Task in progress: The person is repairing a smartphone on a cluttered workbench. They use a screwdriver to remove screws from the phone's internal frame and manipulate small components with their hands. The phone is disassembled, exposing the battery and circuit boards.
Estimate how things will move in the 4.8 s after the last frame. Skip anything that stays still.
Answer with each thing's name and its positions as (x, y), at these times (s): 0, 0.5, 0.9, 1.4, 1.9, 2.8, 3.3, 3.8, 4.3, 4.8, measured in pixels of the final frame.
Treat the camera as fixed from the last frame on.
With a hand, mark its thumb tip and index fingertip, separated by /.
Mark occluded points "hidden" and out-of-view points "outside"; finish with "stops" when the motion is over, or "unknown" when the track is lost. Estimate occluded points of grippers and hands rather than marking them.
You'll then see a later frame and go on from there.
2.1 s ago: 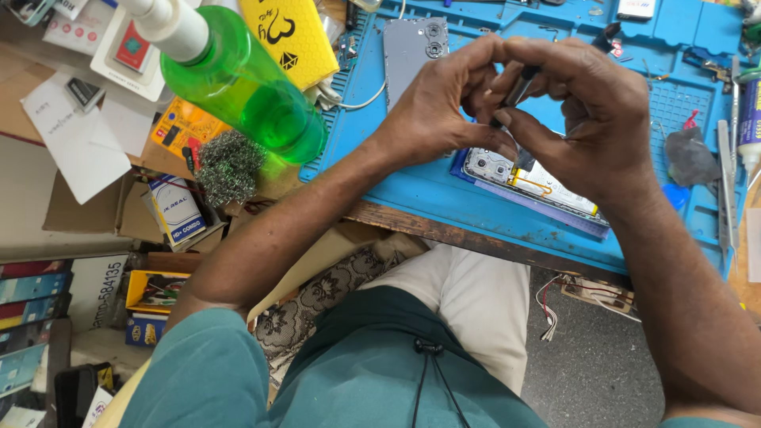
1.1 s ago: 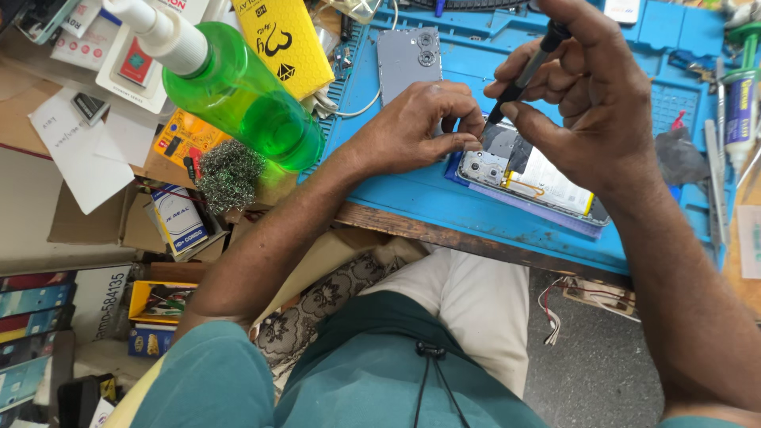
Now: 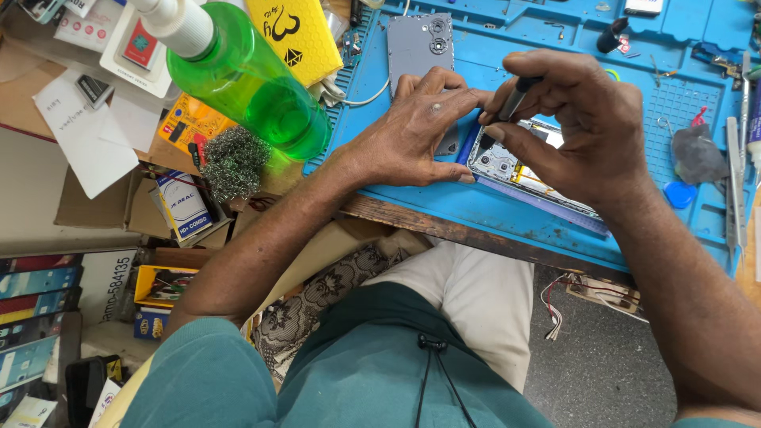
black and silver precision screwdriver: (512, 102) (505, 118) (493, 128) (497, 121) (495, 117) (500, 110) (567, 74) (621, 34) (698, 5) (726, 169)
opened smartphone with exposed battery: (537, 170) (537, 170) (537, 170) (537, 170) (537, 170) (537, 170) (537, 170) (537, 170) (537, 170) (537, 152)
left hand: (467, 186)/(490, 99) (466, 185)/(494, 103) (466, 178)/(489, 118) (475, 154)/(499, 92) (488, 159)/(516, 79) (468, 153)/(478, 111) (473, 161)/(472, 154) (479, 144)/(478, 134) (512, 82)/(519, 69) (506, 200)/(559, 123)
right hand: (489, 124)/(511, 57) (482, 146)/(513, 81) (479, 151)/(489, 96) (488, 143)/(493, 85) (485, 158)/(494, 82) (485, 142)/(495, 53) (544, 105)/(599, 19) (668, 51)/(735, 5) (696, 25)/(758, 14) (678, 174)/outside

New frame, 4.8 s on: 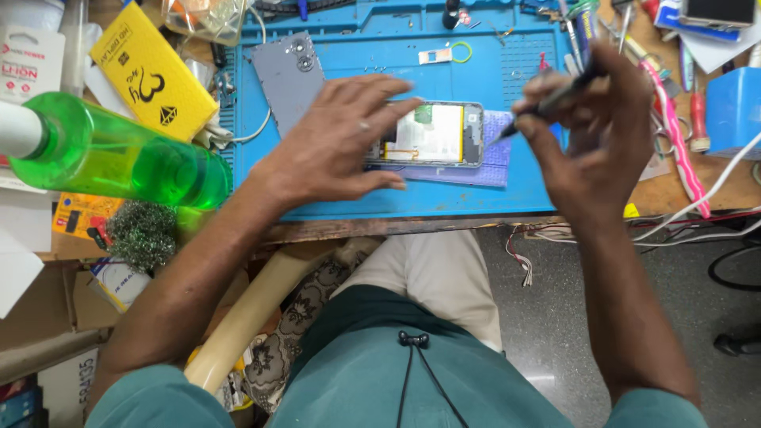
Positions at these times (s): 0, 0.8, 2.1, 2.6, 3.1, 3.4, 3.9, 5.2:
black and silver precision screwdriver: (551, 102) (524, 125) (514, 120) (531, 118) (534, 109) (535, 111) (564, 90) (597, 99)
opened smartphone with exposed battery: (415, 133) (409, 127) (402, 118) stops
left hand: (400, 186)/(415, 102) (444, 178)/(462, 116) (501, 148)/(538, 55) (507, 154)/(543, 66) (512, 156)/(543, 78) (490, 139)/(497, 120) (481, 135)/(476, 126) (473, 115)/(486, 93)
right hand: (521, 117)/(596, 55) (490, 139)/(552, 92) (505, 128)/(525, 73) (517, 128)/(550, 80) (509, 129)/(558, 68) (511, 136)/(570, 63) (544, 123)/(639, 61) (566, 120)/(674, 81)

